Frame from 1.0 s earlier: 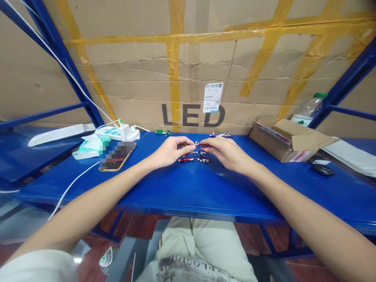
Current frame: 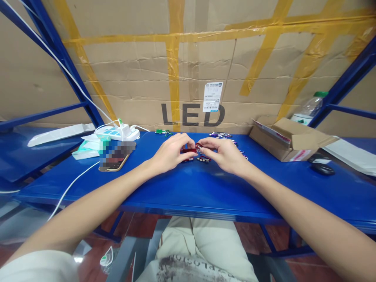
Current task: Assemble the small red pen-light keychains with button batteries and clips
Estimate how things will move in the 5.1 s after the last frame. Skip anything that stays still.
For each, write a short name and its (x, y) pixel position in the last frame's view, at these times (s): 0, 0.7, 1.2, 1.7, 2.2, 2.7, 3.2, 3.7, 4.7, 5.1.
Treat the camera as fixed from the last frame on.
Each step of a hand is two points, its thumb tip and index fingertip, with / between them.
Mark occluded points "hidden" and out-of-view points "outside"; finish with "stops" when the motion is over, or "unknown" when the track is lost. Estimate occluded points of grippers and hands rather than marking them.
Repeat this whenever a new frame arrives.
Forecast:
red pen-light with carabiner clip: (192, 150) (191, 145) (194, 148) (194, 167) (195, 177) stops
left hand: (198, 153)/(193, 150) (193, 147)/(190, 144) (194, 149)/(193, 150) (193, 168)/(190, 169) (197, 177)/(193, 177) (197, 178)/(193, 177) (188, 159)/(187, 157) stops
right hand: (200, 149)/(195, 148) (201, 147)/(194, 145) (204, 145)/(200, 150) (201, 166)/(204, 169) (207, 179)/(212, 179) (201, 158)/(201, 158) (201, 162)/(195, 162) (199, 162)/(196, 163) (199, 166)/(199, 166) (200, 166)/(200, 167)

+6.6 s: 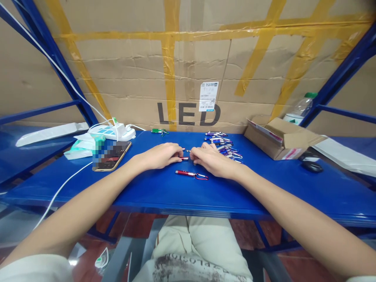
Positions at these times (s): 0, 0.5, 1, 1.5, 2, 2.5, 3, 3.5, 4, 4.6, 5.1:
left hand: (182, 159)/(181, 158) (182, 159)/(181, 158) (182, 159)/(182, 158) (181, 160)/(181, 159) (181, 160)/(181, 158) (181, 160)/(181, 159) (181, 160)/(181, 159) (181, 160)/(181, 159) (181, 160)/(181, 158) (182, 154)/(181, 154) (189, 155)/(188, 154)
right hand: (196, 159)/(195, 163) (200, 159)/(198, 160) (199, 162)/(199, 163) (198, 162)/(196, 163) (197, 165)/(197, 163) (204, 159)/(202, 158) (205, 159)/(200, 159) (205, 161)/(200, 159) (205, 164)/(201, 163) stops

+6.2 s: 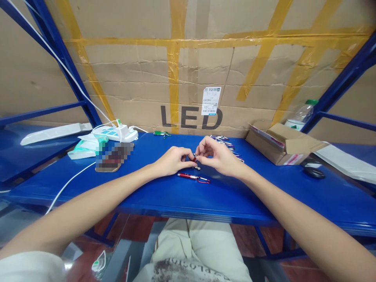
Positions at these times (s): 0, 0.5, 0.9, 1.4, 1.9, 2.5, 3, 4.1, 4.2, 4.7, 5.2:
silver button battery: (199, 168) (199, 168) (199, 168) (199, 167) (196, 156) (195, 155) (193, 156) hidden hidden hidden hidden
silver button battery: (196, 167) (196, 167) (196, 167) (196, 167) (196, 167) (196, 167) (196, 167) (195, 166) (196, 166) (195, 165) (193, 155)
left hand: (197, 165)/(193, 164) (195, 163)/(191, 161) (192, 159)/(192, 158) (191, 158)/(191, 156) (191, 161)/(193, 160) (191, 162)/(193, 161) (189, 159)/(192, 157) (187, 159)/(188, 157) (186, 158)/(187, 156) (186, 157)/(187, 156) (190, 161)/(192, 160)
right hand: (197, 158)/(201, 153) (196, 156)/(200, 153) (200, 158)/(201, 154) (203, 168)/(200, 164) (199, 160)/(198, 154) (197, 159)/(196, 153) (200, 158)/(199, 156) (197, 167)/(194, 163) (197, 167)/(194, 163) (198, 164)/(195, 160) (197, 157)/(194, 154)

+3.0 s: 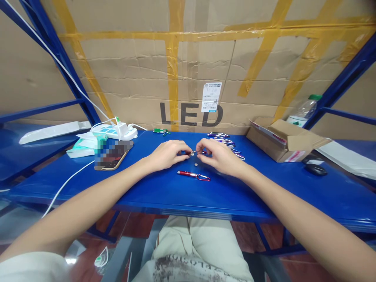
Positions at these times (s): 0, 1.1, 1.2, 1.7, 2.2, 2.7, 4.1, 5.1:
silver button battery: (196, 164) (195, 164) (195, 164) (195, 162) (193, 153) (193, 153) hidden hidden
right hand: (200, 155)/(199, 154) (197, 165)/(194, 160) (197, 164)/(194, 160) (198, 162)/(194, 158) (197, 155)/(194, 151) (199, 149)/(197, 149) (204, 152)/(200, 151) (198, 151)/(197, 145)

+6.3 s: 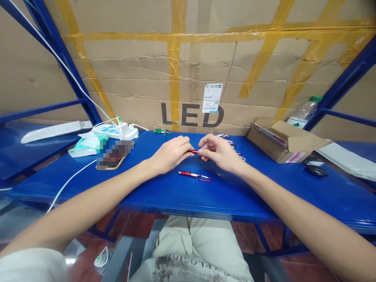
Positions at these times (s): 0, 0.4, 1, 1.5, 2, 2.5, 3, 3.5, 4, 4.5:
red pen-light barrel: (192, 151) (193, 149) (193, 150) (191, 153) (191, 159) (191, 150) (191, 148) (189, 149) (189, 150) (189, 153)
red end cap with carabiner clip: (201, 154) (201, 152) (200, 152) (202, 155) (202, 156) (200, 148) (198, 150) (199, 148) (198, 147) (199, 153)
left hand: (195, 153)/(192, 153) (195, 151)/(193, 149) (195, 153)/(191, 151) (191, 154)/(190, 153) (192, 160)/(190, 160) (194, 149)/(193, 151) (193, 151)/(193, 150) (194, 153)/(189, 150) (194, 152)/(188, 151) (193, 157)/(187, 154)
right hand: (196, 152)/(200, 148) (197, 147)/(202, 149) (197, 151)/(200, 157) (203, 152)/(204, 154) (203, 156)/(206, 161) (203, 147)/(196, 143) (200, 152)/(196, 151) (198, 152)/(198, 149) (197, 151)/(199, 149) (201, 156)/(198, 156)

